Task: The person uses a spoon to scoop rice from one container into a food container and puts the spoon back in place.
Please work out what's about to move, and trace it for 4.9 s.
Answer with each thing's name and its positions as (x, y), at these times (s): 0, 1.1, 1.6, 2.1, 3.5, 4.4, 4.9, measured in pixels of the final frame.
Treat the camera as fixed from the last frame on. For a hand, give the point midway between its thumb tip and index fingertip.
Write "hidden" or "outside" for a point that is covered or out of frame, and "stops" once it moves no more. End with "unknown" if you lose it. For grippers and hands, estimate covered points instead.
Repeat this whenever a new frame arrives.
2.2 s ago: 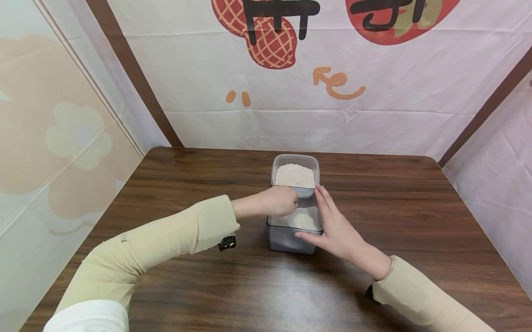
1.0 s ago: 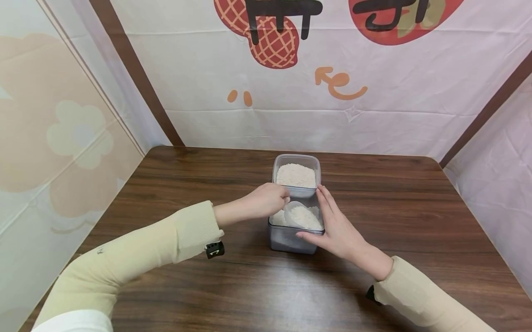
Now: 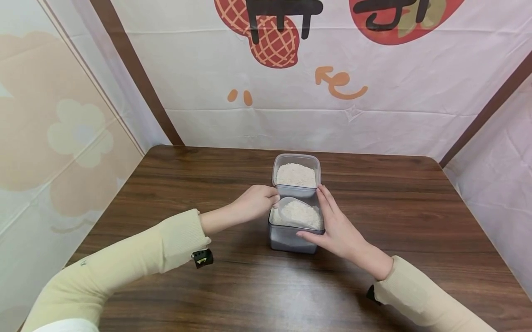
translucent plastic scoop spoon: (297, 211) (295, 207) (294, 203) (290, 197) (286, 171) (287, 163) (290, 169)
left hand: (267, 201) (258, 202) (256, 199) (252, 194) (249, 172) (254, 162) (257, 167)

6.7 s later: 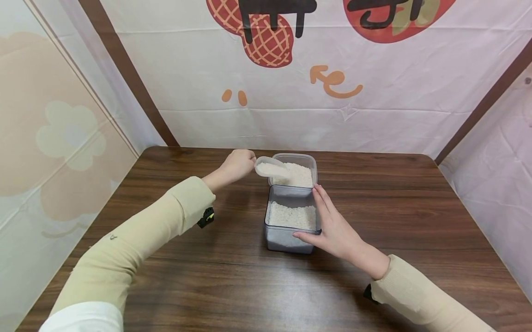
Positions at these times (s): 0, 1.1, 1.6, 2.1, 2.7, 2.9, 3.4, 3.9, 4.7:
translucent plastic scoop spoon: (272, 169) (269, 160) (268, 159) (269, 166) (270, 168) (270, 167) (269, 163) (269, 163) (275, 180)
left hand: (243, 163) (242, 155) (241, 155) (242, 160) (244, 160) (243, 160) (239, 159) (236, 161) (238, 176)

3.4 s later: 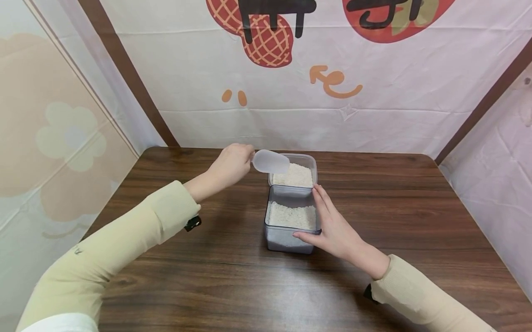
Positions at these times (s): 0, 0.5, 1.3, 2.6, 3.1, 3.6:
translucent plastic scoop spoon: (269, 162) (269, 163) (275, 179) (289, 210) (288, 214) hidden
left hand: (239, 158) (236, 160) (238, 175) (256, 202) (262, 207) unknown

